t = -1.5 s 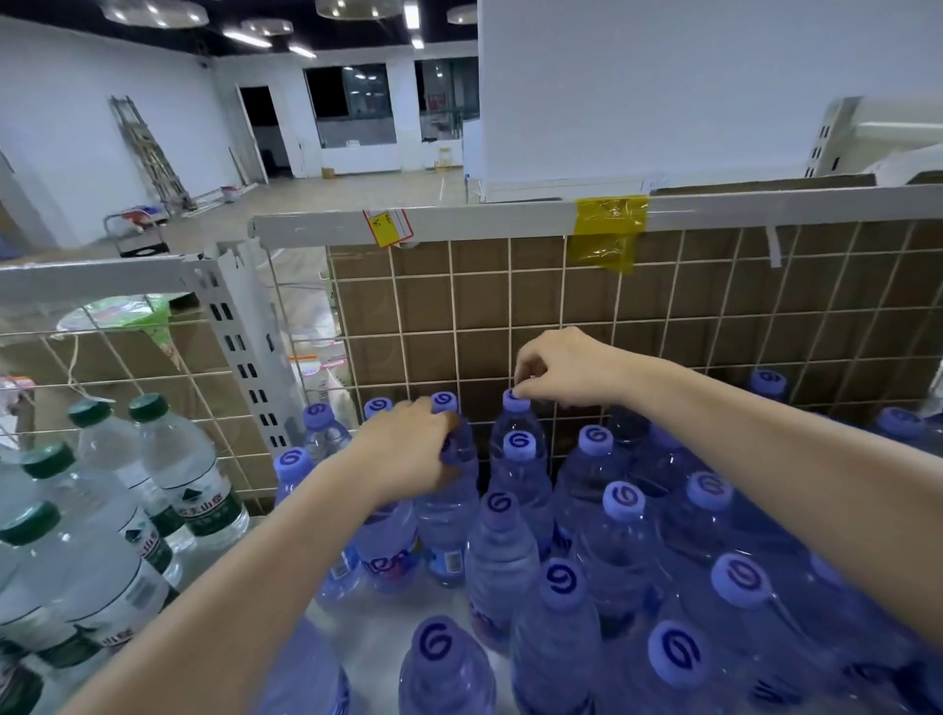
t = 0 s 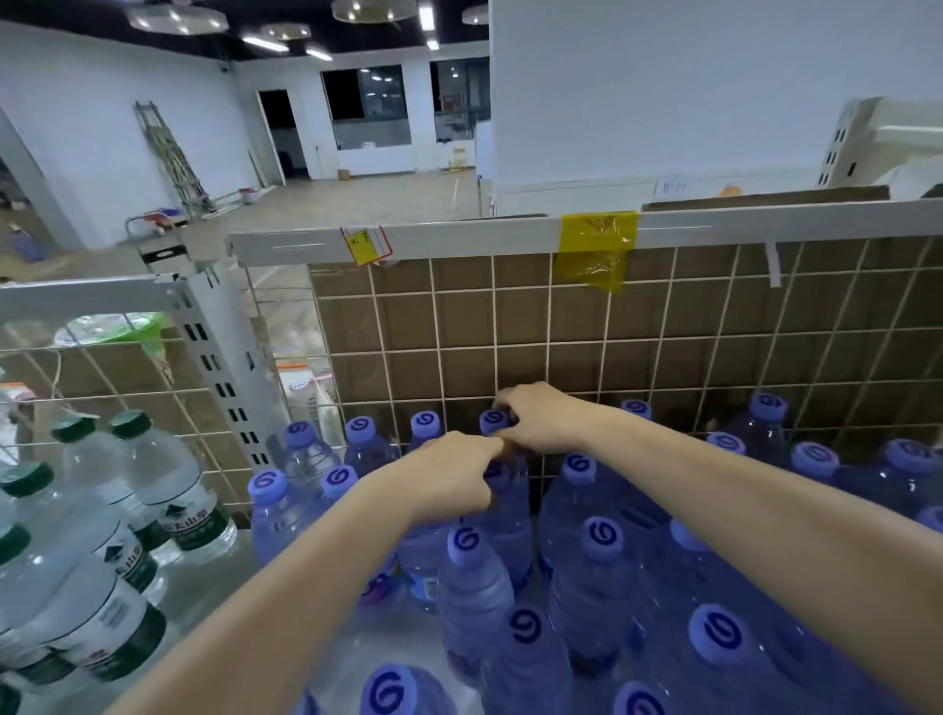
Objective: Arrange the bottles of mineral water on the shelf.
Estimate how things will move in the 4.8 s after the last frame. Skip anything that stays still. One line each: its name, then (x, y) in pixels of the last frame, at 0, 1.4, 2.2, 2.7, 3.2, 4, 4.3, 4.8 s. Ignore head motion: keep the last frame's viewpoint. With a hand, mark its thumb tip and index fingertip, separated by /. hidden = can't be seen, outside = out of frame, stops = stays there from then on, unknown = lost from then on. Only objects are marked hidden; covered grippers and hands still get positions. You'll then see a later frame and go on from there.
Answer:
blue water bottle: (572, 516) (572, 458) (597, 391) (569, 438) (565, 435) hidden hidden (506, 449)
blue water bottle: (473, 601) (481, 571) (582, 444) (566, 510) (571, 514) (568, 490) stops
blue water bottle: hidden hidden hidden hidden hidden (716, 486) (719, 483) (717, 461)
left hand: (492, 490)/(505, 464) (519, 507)/(480, 490) (624, 370)/(596, 363) (587, 477)/(567, 460) (592, 480)/(579, 462) (645, 456)/(610, 442) (731, 480)/(687, 461) (786, 528)/(764, 494)
right hand: (489, 434)/(490, 413) (545, 394)/(585, 381) (565, 344)/(583, 342) (553, 420)/(557, 414) (556, 424)/(551, 414) (704, 430)/(705, 421) (722, 443)/(725, 433) (706, 458)/(711, 443)

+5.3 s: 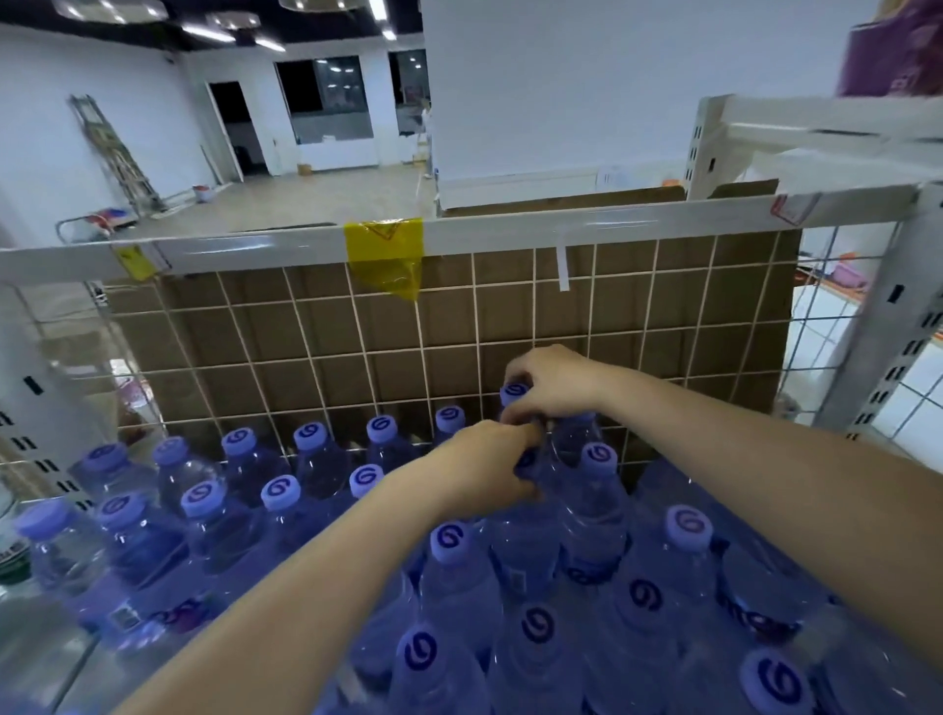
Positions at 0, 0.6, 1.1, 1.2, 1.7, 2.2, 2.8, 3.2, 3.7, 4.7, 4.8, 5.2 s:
blue water bottle: (519, 417) (520, 425) (454, 446) (454, 446) (445, 448) (509, 433) (537, 435) (560, 436) stops
blue water bottle: (525, 538) (522, 530) (455, 505) (453, 508) (453, 509) (521, 528) (522, 541) (522, 541) (522, 541) hidden hidden hidden
blue water bottle: (576, 439) (576, 439) (576, 439) (576, 439) (576, 439) (576, 439) (576, 439) (586, 424) (585, 427) (600, 424) stops
blue water bottle: (595, 516) (595, 516) (595, 516) (595, 516) (595, 516) (595, 516) (595, 516) (601, 524) (603, 516) (618, 541) (618, 541) hidden
blue water bottle: hidden hidden hidden hidden hidden hidden (674, 490) (674, 490) (674, 490) (705, 465) (690, 451) (649, 425)
blue water bottle: hidden hidden hidden hidden hidden (679, 573) (679, 573) (679, 573) (679, 573) (695, 511) (696, 511) (677, 508)
left hand: (542, 487)/(540, 448) (538, 480)/(545, 435) (457, 495)/(464, 445) (457, 490)/(456, 458) (468, 483)/(462, 431) (524, 481)/(534, 424) (536, 480)/(524, 434) (608, 486)/(609, 436) (609, 474)/(601, 422) (702, 465)/(682, 444) (704, 469)/(688, 446) (696, 456)/(663, 422)
right hand: (493, 420)/(509, 401) (508, 429)/(508, 409) (441, 430)/(439, 399) (439, 431)/(435, 406) (445, 425)/(439, 397) (514, 417)/(519, 394) (532, 396)/(528, 372) (586, 423)/(569, 389) (586, 420)/(565, 391) (692, 417)/(694, 409) (680, 413)/(680, 402) (634, 410)/(626, 405)

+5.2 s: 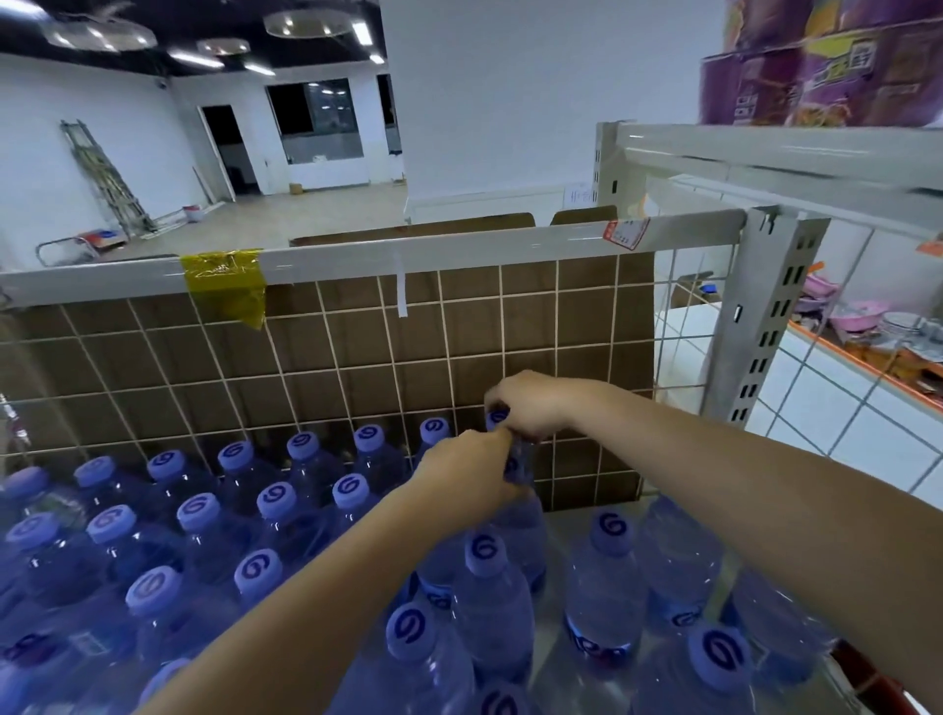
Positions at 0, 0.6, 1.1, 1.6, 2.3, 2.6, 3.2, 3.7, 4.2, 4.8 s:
blue water bottle: (516, 531) (526, 555) (526, 555) (526, 555) (526, 555) (526, 555) hidden hidden hidden hidden
blue water bottle: (678, 563) (678, 563) (680, 557) (600, 447) (569, 431) (571, 432) (560, 437) stops
blue water bottle: (606, 593) (606, 593) (605, 589) (585, 538) (586, 533) (589, 533) stops
blue water bottle: (781, 622) (781, 622) (781, 622) (781, 622) (781, 622) (781, 622) (781, 622) (767, 594) (642, 430) (630, 414)
blue water bottle: (697, 681) (697, 681) (697, 681) (697, 681) (697, 681) (697, 681) (697, 681) (698, 710) (683, 565) (672, 521)
left hand: (532, 479)/(512, 444) (612, 493)/(572, 474) (637, 541)/(613, 517) (608, 489)/(598, 468) (602, 482)/(603, 439) (606, 484)/(611, 433) (713, 579)/(669, 549) (755, 645)/(718, 607) (709, 509)/(690, 483) (681, 459)/(675, 417)
right hand: (492, 431)/(488, 427) (590, 445)/(598, 435) (663, 498)/(686, 484) (581, 431)/(599, 420) (545, 422)/(548, 412) (567, 410)/(567, 405) (713, 481)/(753, 491) (744, 499)/(794, 518) (626, 405)/(637, 397) (599, 398)/(621, 411)

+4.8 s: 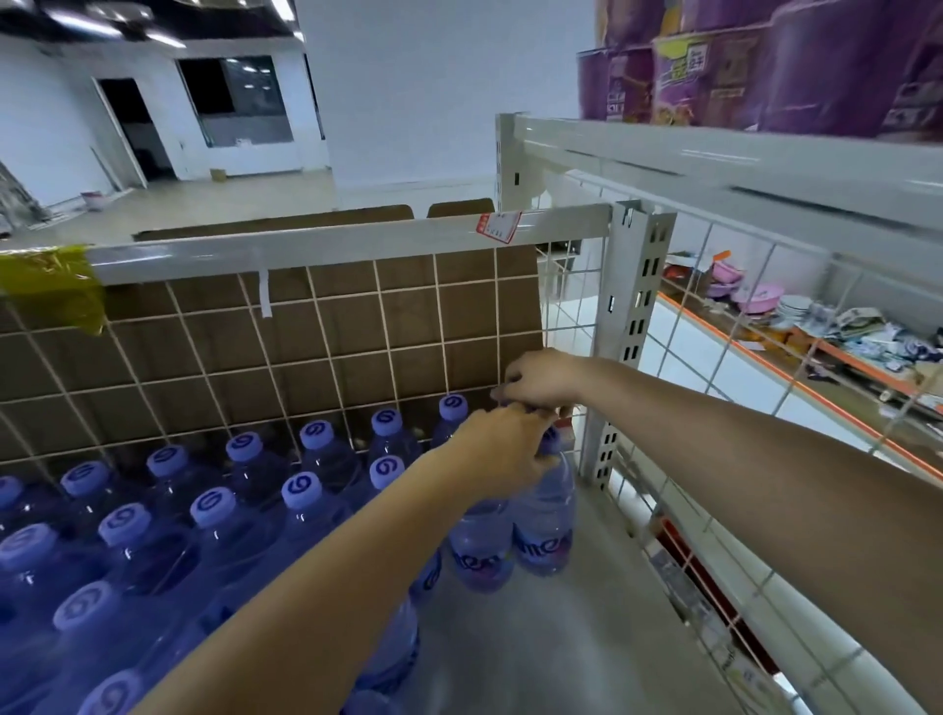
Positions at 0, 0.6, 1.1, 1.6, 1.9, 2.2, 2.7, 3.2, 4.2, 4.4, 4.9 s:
blue water bottle: (516, 405) (431, 457) (431, 457) (431, 457) hidden hidden hidden hidden hidden hidden hidden
blue water bottle: (544, 509) (506, 531) (506, 531) (506, 531) (506, 531) (506, 531) hidden hidden hidden hidden hidden
blue water bottle: (360, 623) (360, 623) (347, 618) (486, 639) (559, 600) (568, 587) (554, 615) stops
blue water bottle: hidden outside outside (363, 622) (471, 603) (494, 588) (497, 600) stops
blue water bottle: outside outside outside outside outside outside outside outside (392, 633) (395, 634) (380, 648)
blue water bottle: hidden outside outside outside outside outside outside outside (314, 667) (324, 640) (331, 632)
left hand: (556, 447)/(555, 406) (396, 460)/(385, 457) (305, 677)/(239, 644) (369, 588)/(323, 581) (479, 544)/(438, 538) (508, 520)/(483, 517) (509, 551)/(462, 531) (249, 648)/(186, 639) (313, 581)/(280, 579) (315, 566)/(300, 549) (328, 563)/(312, 540)
right hand: (487, 392)/(512, 403) (453, 408)/(462, 405) (311, 587)/(359, 557) (471, 554)/(507, 542) (549, 524)/(586, 514) (555, 512)/(580, 499) (538, 506)/(558, 482) outside/(375, 643) (357, 562)/(393, 550) (369, 555)/(403, 546) (390, 557)/(399, 552)

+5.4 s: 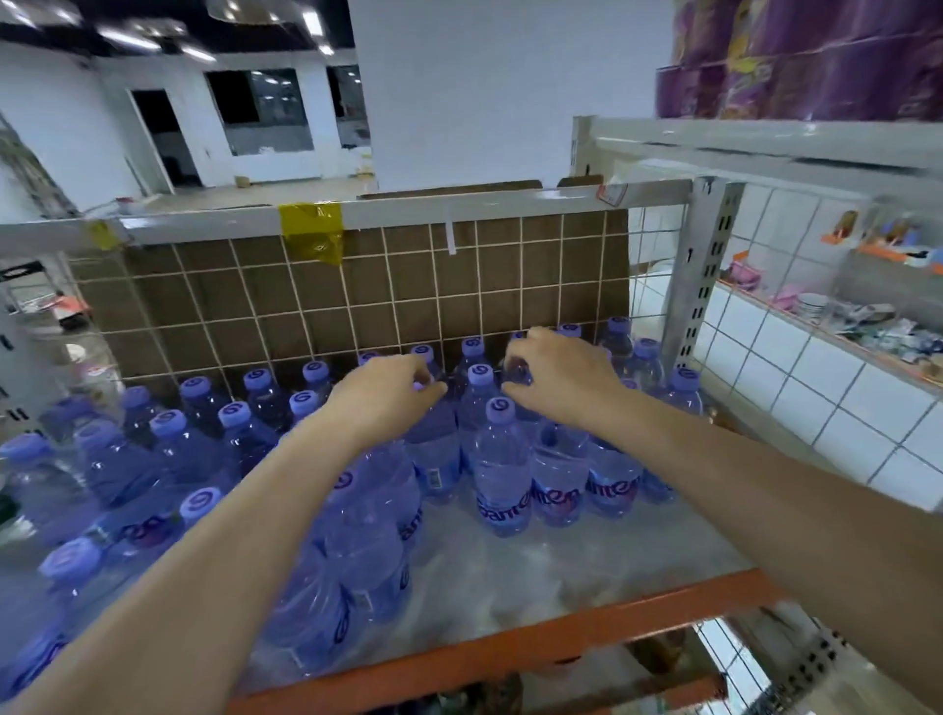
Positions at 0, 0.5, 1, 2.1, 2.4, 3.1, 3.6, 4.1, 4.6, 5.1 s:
blue water bottle: (392, 486) (392, 486) (379, 485) (419, 487) (421, 490) (376, 499) stops
blue water bottle: (367, 553) (373, 563) (363, 545) (369, 495) (373, 499) (295, 482) (290, 499) (301, 494) stops
blue water bottle: hidden (193, 577) (193, 577) (193, 577) (193, 577) (193, 577) (144, 554) (180, 526) (198, 525) (213, 524)
left hand: (444, 379)/(424, 387) (376, 501)/(343, 496) (361, 478)/(351, 473) (363, 436)/(379, 439) (365, 444)/(389, 433) (244, 511)/(236, 489) (205, 491)/(186, 476) (229, 472)/(206, 461) stops
right hand: (500, 377)/(508, 366) (377, 442)/(393, 413) (383, 429)/(389, 418) (422, 428)/(424, 414) (417, 433)/(421, 418) (291, 442)/(312, 414) (270, 460)/(304, 439) (291, 459)/(286, 445) (302, 456)/(269, 465) (271, 465)/(288, 445)

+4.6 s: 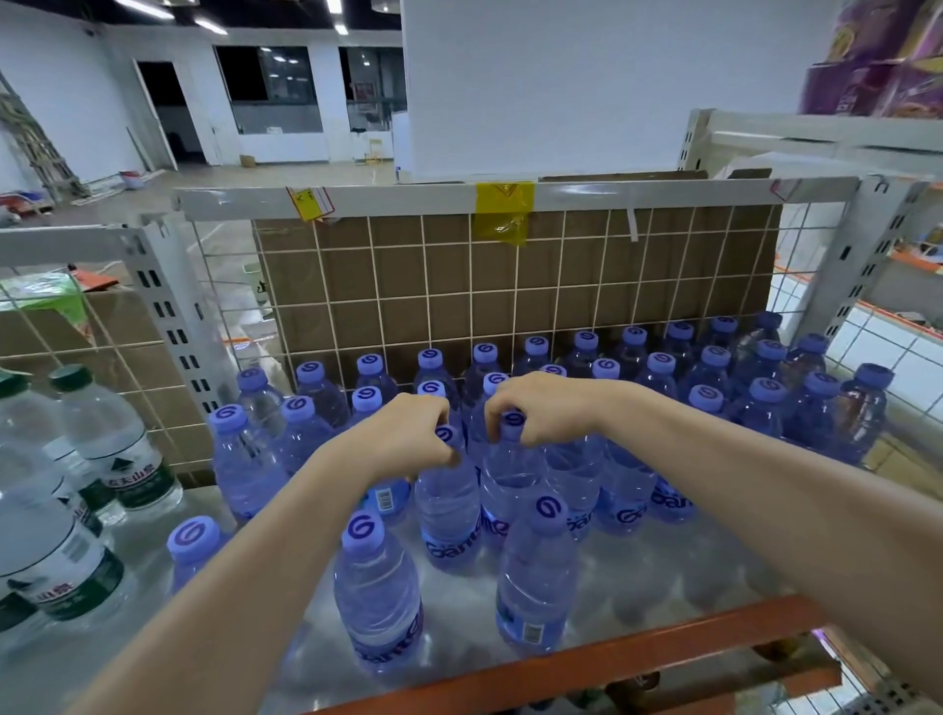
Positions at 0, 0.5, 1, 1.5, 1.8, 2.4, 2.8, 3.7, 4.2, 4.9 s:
blue water bottle: (510, 475) (508, 479) (506, 482) (504, 508) (504, 508) (504, 508) (504, 508) (504, 508) (504, 508) hidden
blue water bottle: (377, 596) (377, 596) (377, 596) (377, 596) (377, 596) (363, 577) (367, 523) (376, 514) stops
blue water bottle: (209, 568) (209, 568) (209, 568) (209, 568) (209, 568) (250, 594) (299, 533) (307, 531) stops
left hand: (457, 453)/(435, 434) (454, 453)/(433, 436) (454, 453)/(431, 443) (398, 476)/(363, 489) (314, 477)/(281, 471) (258, 524)/(241, 515) (287, 487)/(302, 475) (300, 479)/(316, 466) (322, 476)/(315, 445) (298, 470)/(284, 430)
right hand: (526, 437)/(491, 445) (500, 445)/(505, 426) (502, 448)/(497, 424) (452, 491)/(468, 474) (404, 534)/(402, 494) (335, 526)/(350, 491) (343, 471)/(374, 443) (349, 467)/(368, 441) (380, 451)/(379, 413) (500, 535)/(525, 507)

